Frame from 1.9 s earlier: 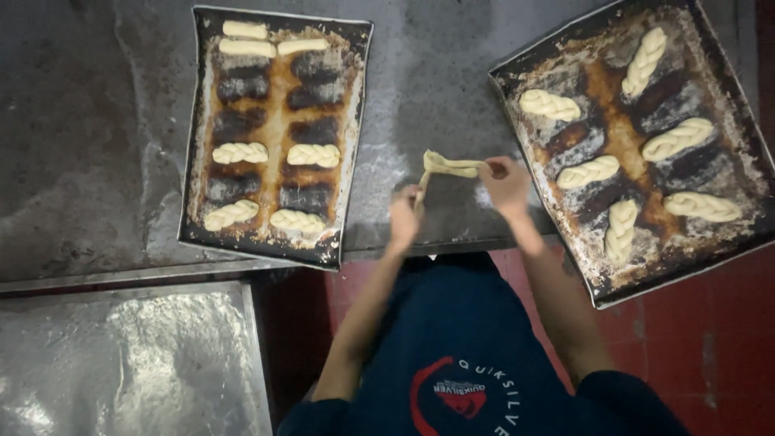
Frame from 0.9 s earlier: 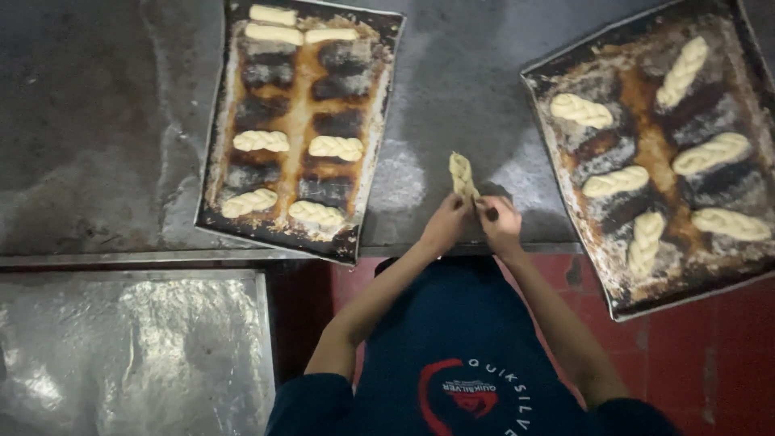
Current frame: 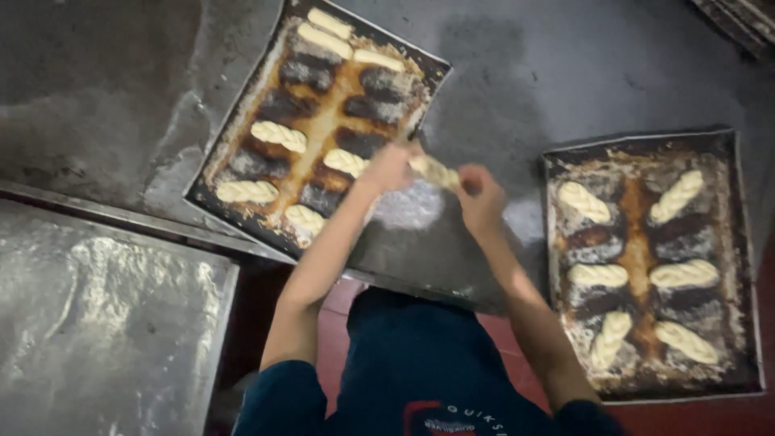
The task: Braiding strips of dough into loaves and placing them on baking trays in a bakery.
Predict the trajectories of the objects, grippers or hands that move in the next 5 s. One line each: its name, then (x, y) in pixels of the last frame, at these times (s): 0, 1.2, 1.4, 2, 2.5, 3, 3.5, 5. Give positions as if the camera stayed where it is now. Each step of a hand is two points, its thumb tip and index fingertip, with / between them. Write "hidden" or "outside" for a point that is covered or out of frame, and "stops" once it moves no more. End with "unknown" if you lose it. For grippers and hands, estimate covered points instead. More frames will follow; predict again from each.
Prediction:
braided dough loaf: (434, 172) (382, 105) stops
short dough strip: (329, 23) (324, 26) (329, 32) (435, 231) (435, 231) (442, 230) (450, 229) (457, 236)
long dough strip: (325, 41) (325, 41) (321, 53) (453, 197) (445, 198) stops
tapered dough strip: (379, 59) (374, 50) (431, 118) (507, 223) (504, 226) (501, 228) (516, 238) (516, 238)
left hand: (424, 170)/(418, 158) (320, 25)/(314, 17) (320, 35)/(319, 31) (437, 198)/(431, 191) (417, 201)/(407, 188) (468, 213)/(466, 194) (437, 222)/(436, 203) (451, 255)/(445, 246)
right hand: (452, 185)/(460, 174) (391, 58)/(399, 64) (447, 113)/(455, 109) (496, 223)/(505, 210) (463, 215)/(477, 188) (491, 248)/(507, 228) (429, 250)/(442, 221) (471, 202)/(475, 196)

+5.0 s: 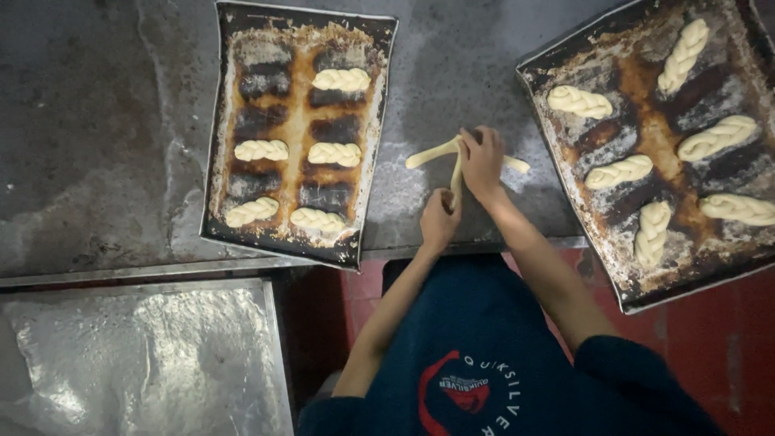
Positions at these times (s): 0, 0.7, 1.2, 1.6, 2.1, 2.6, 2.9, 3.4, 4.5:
long dough strip: (432, 153) (435, 152) (432, 173) (443, 170) hidden hidden hidden hidden hidden
tapered dough strip: (509, 161) (494, 154) (503, 164) (507, 157) hidden hidden hidden hidden hidden
braided dough loaf: hidden hidden hidden hidden (468, 166) (468, 168) (465, 170) (470, 174) (280, 74)
left hand: (458, 203)/(450, 196) (416, 170)/(416, 158) (415, 193)/(410, 188) (428, 199)/(422, 196) (465, 200)/(460, 182) (487, 198)/(479, 187) (451, 199)/(453, 191) (473, 218)/(475, 210) (269, 85)/(253, 50)
right hand: (460, 143)/(463, 135) (512, 169)/(514, 157) (517, 176)/(521, 168) (517, 177)/(522, 172) (507, 164)/(510, 160) (500, 183)/(501, 174) (471, 201)/(475, 197) (474, 211)/(483, 195) (298, 81)/(295, 74)

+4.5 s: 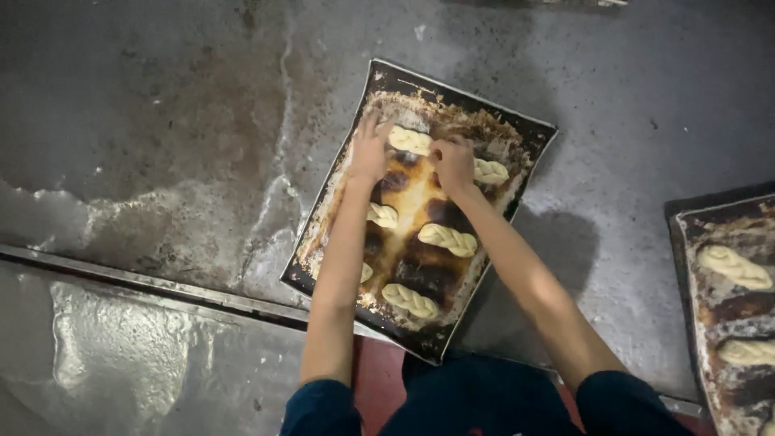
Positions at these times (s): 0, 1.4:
braided dough loaf: (411, 140) (407, 164)
left hand: (395, 148)/(393, 113) (415, 329)/(408, 318)
right hand: (428, 153)/(428, 147) outside

